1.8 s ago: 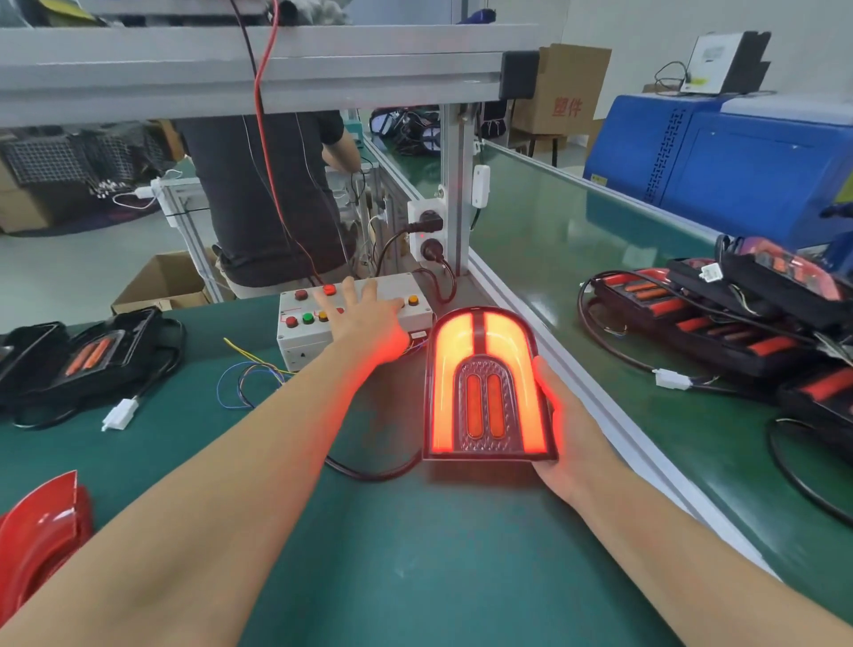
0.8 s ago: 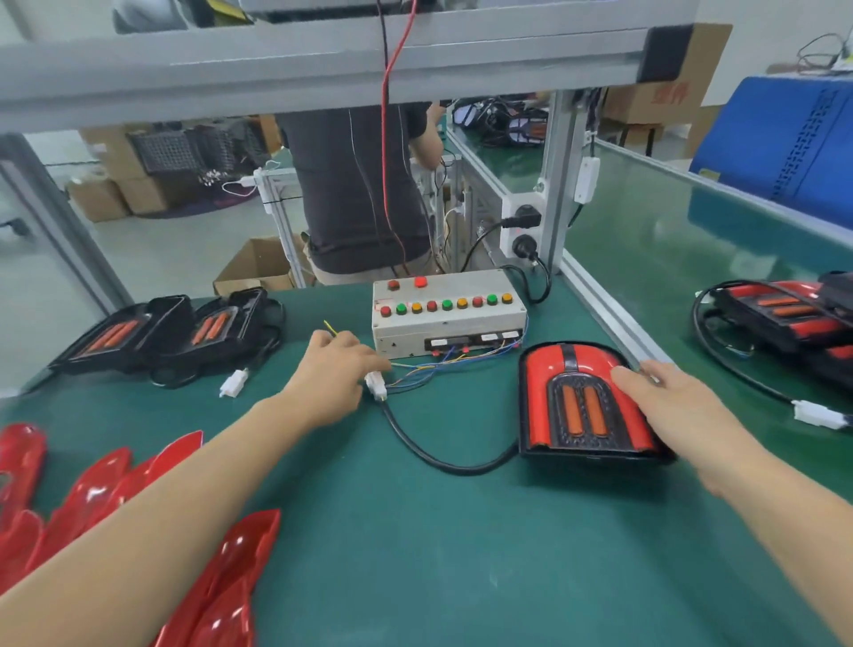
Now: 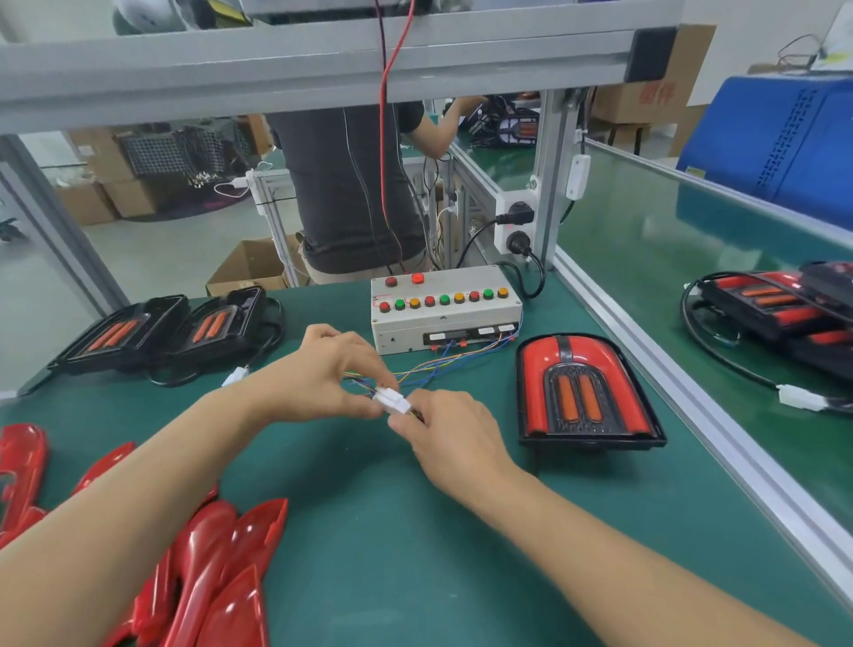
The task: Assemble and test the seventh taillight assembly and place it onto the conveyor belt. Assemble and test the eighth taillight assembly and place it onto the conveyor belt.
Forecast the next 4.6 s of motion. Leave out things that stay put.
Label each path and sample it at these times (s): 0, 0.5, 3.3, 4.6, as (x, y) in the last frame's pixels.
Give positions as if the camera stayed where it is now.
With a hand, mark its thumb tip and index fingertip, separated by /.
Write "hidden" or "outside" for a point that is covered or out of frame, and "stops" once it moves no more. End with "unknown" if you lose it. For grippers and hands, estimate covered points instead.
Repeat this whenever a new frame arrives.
left hand: (385, 404)/(400, 394) (368, 388)/(401, 349) (504, 414)/(515, 412) (221, 345)/(226, 331)
right hand: (391, 408)/(412, 430) (582, 307)/(605, 352) unknown

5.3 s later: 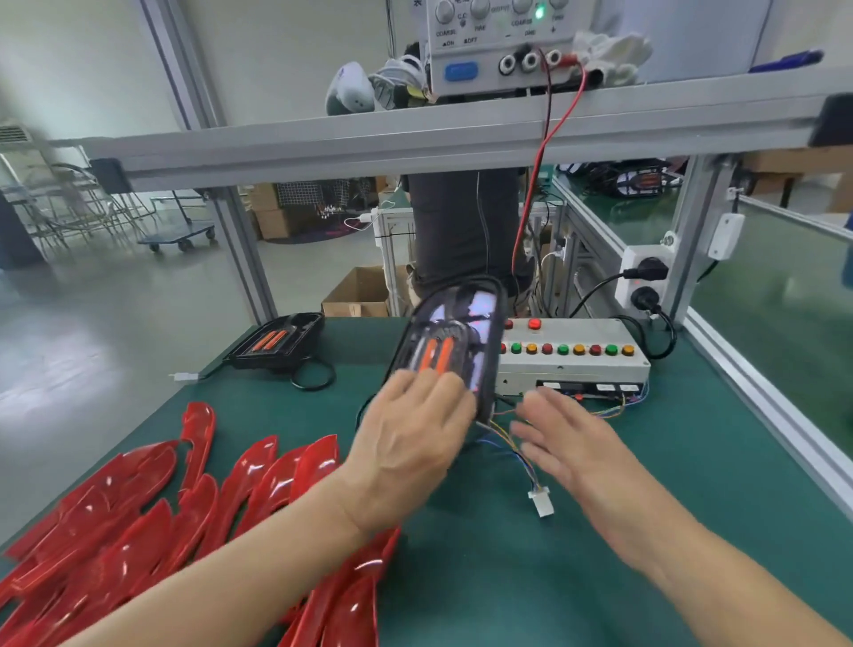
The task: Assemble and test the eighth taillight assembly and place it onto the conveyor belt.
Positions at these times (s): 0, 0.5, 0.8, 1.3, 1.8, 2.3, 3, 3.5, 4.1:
black taillight housing with cable: (450, 350) (540, 415) (578, 401) (649, 485) (635, 471) (655, 466) (653, 470) (673, 448) (623, 484)
white test connector with colored wires: (541, 502) (541, 502) (541, 502) (541, 502) (541, 502) (541, 502) (541, 502) (684, 522) (465, 482)
left hand: (451, 405)/(452, 416) (483, 459)/(471, 354) (405, 442)/(427, 459) (337, 451)/(355, 450) (396, 394)/(410, 386) (555, 509)/(611, 499) (502, 448)/(520, 451) (586, 530)/(638, 508) (437, 473)/(484, 490)
right hand: (528, 402)/(502, 384) (570, 378)/(529, 403) (620, 371)/(573, 384) (658, 447)/(635, 475) (643, 439)/(620, 467) (667, 438)/(637, 464) (657, 440)/(638, 470) (673, 420)/(645, 443) (642, 442)/(635, 470)

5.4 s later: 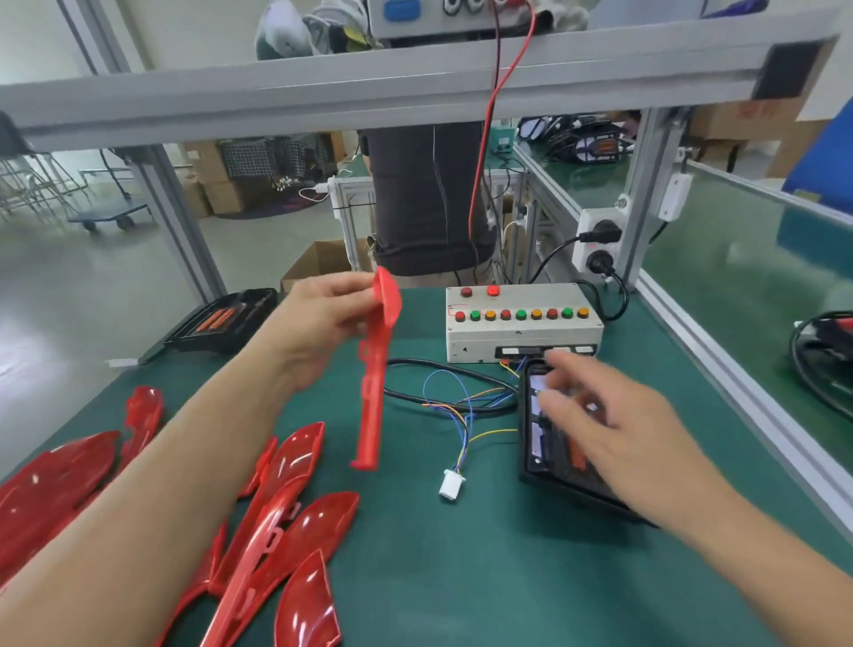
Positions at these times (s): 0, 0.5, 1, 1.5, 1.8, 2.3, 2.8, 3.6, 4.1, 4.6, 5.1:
black taillight housing with cable: (566, 438) (585, 440) (577, 445) (558, 447) (561, 445) (563, 442) (576, 447) (574, 444) (574, 442) (560, 449) (561, 445)
curved red lens piece: (377, 360) (654, 383) (617, 405) (594, 397) (593, 397) (599, 402) (606, 412) (595, 412) (596, 410) (575, 397) (574, 396)
curved red lens piece: (143, 420) (143, 420) (143, 420) (143, 420) (143, 420) (143, 420) (143, 420) (166, 380) (181, 353) (488, 377) (608, 385)
left hand: (384, 298)/(396, 294) (548, 331)/(538, 348) (526, 374)/(524, 364) (556, 346)/(556, 354) (556, 344)/(556, 344) (562, 347)/(564, 353) (466, 321)/(473, 323) (185, 411)/(148, 397) (191, 321)/(204, 308) (466, 329)/(478, 312) (512, 349)/(514, 358)
right hand: (535, 393)/(529, 360) (655, 414)/(636, 397) (626, 441)/(622, 436) (595, 440)/(595, 383) (593, 446)/(603, 382) (595, 453)/(591, 468) (605, 448)/(594, 474) (608, 452)/(587, 457) (598, 448)/(584, 469) (575, 416)/(563, 383) (601, 405)/(583, 407)

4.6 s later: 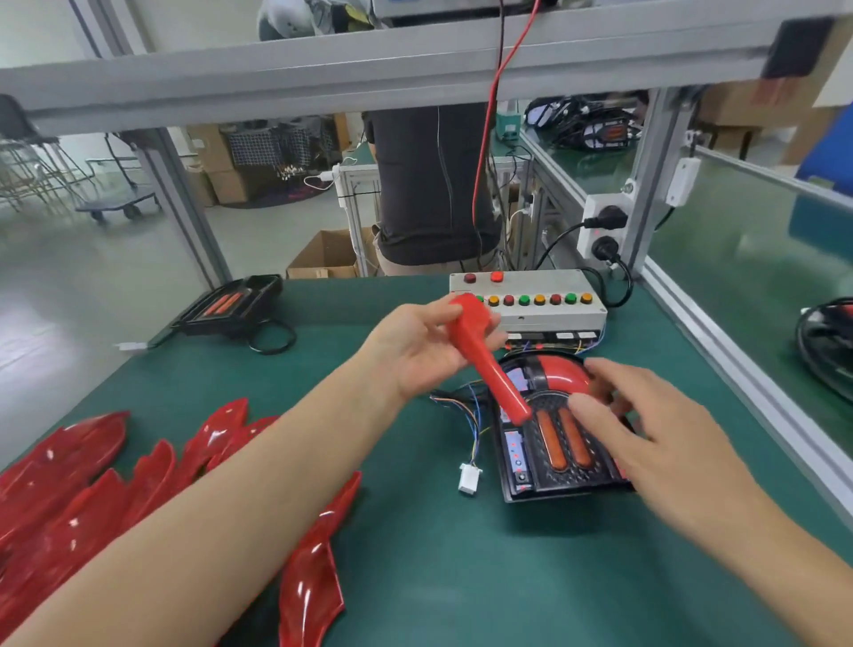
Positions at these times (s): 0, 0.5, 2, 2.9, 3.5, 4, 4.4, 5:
black taillight housing with cable: (557, 430) (560, 428) (571, 398) (608, 404) (605, 396) (600, 411) (606, 409) (607, 390)
curved red lens piece: (573, 379) (574, 381) (598, 368) (641, 370) (638, 361) (635, 380) (642, 379) (643, 356)
curved red lens piece: (486, 358) (608, 366) (553, 407) (578, 407) (572, 397) (568, 409) (573, 405) (580, 392)
left hand: (467, 314)/(479, 297) (513, 334)/(514, 343) (538, 356)/(525, 321) (555, 356)/(554, 340) (545, 340)/(553, 336) (547, 354)/(548, 358) (539, 340)/(551, 349) (554, 344)/(554, 335)
right hand: (572, 396)/(562, 366) (599, 386)/(581, 389) (601, 457)/(595, 465) (602, 489)/(570, 464) (591, 482)/(570, 449) (576, 487)/(564, 467) (591, 485)/(563, 458) (598, 463)/(573, 441)

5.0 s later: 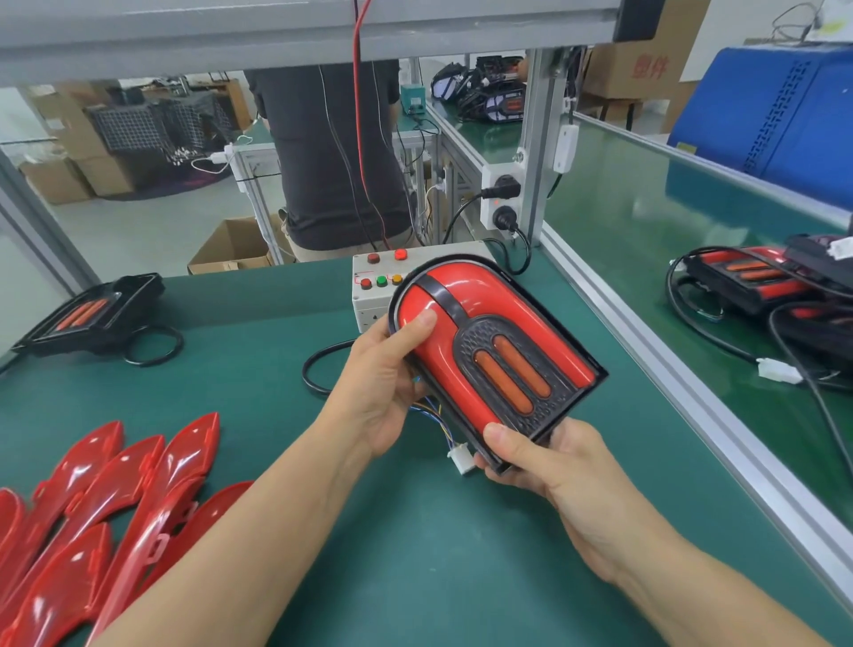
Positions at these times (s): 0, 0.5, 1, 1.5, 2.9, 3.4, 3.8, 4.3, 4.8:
black taillight housing with cable: (496, 358) (495, 379) (506, 341) (510, 362) (533, 388) (539, 414) (533, 381) (514, 407) (514, 407)
curved red lens piece: (525, 320) (526, 346) (541, 309) (540, 331) (568, 358) (563, 371) (557, 356) (513, 374) (513, 374)
curved red lens piece: (446, 367) (446, 385) (454, 342) (458, 357) (485, 370) (494, 349) (507, 367) (476, 360) (336, 431)
left hand: (441, 319)/(447, 309) (455, 345)/(450, 332) (496, 387)/(496, 369) (501, 402)/(499, 388) (527, 448)/(531, 414) (537, 379)/(531, 360) (559, 468)/(532, 429) (468, 343)/(437, 315) (196, 335)/(203, 327)
right hand: (488, 432)/(470, 412) (477, 448)/(471, 432) (491, 416)/(467, 390) (490, 426)/(476, 410) (542, 380)/(527, 377) (539, 390)/(533, 390) (533, 387)/(521, 425) (484, 437)/(456, 388) (351, 497)/(323, 465)

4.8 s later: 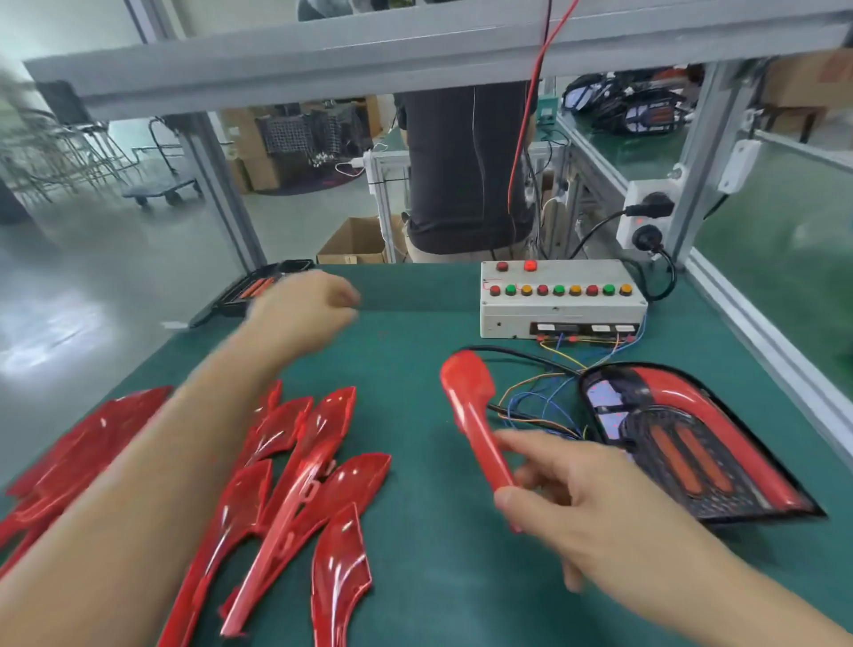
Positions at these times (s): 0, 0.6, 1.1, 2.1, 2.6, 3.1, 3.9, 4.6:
black taillight housing with cable: (690, 444) (690, 444) (690, 444) (690, 444) (690, 444) (690, 444) (701, 429) (714, 415)
curved red lens piece: (713, 416) (713, 416) (713, 416) (713, 416) (713, 416) (713, 416) (770, 397) (794, 386)
curved red lens piece: (477, 424) (421, 432) (400, 459) (419, 424) stops
curved red lens piece: (176, 481) (176, 481) (176, 481) (316, 339) (521, 352) (701, 359) (630, 424) (638, 416)
left hand: (353, 317)/(357, 311) (200, 389)/(230, 382) (271, 387)/(277, 376) (303, 279)/(311, 265) (515, 278)/(517, 260) (568, 350)/(572, 348) (595, 338)/(619, 347) (643, 367)/(628, 319)
right hand: (491, 489)/(469, 453) (433, 471)/(434, 472) (410, 491)/(412, 475) (398, 460)/(406, 417) (521, 488)/(509, 414) (683, 434)/(667, 398) (676, 540)/(666, 468) (646, 500)/(658, 420)

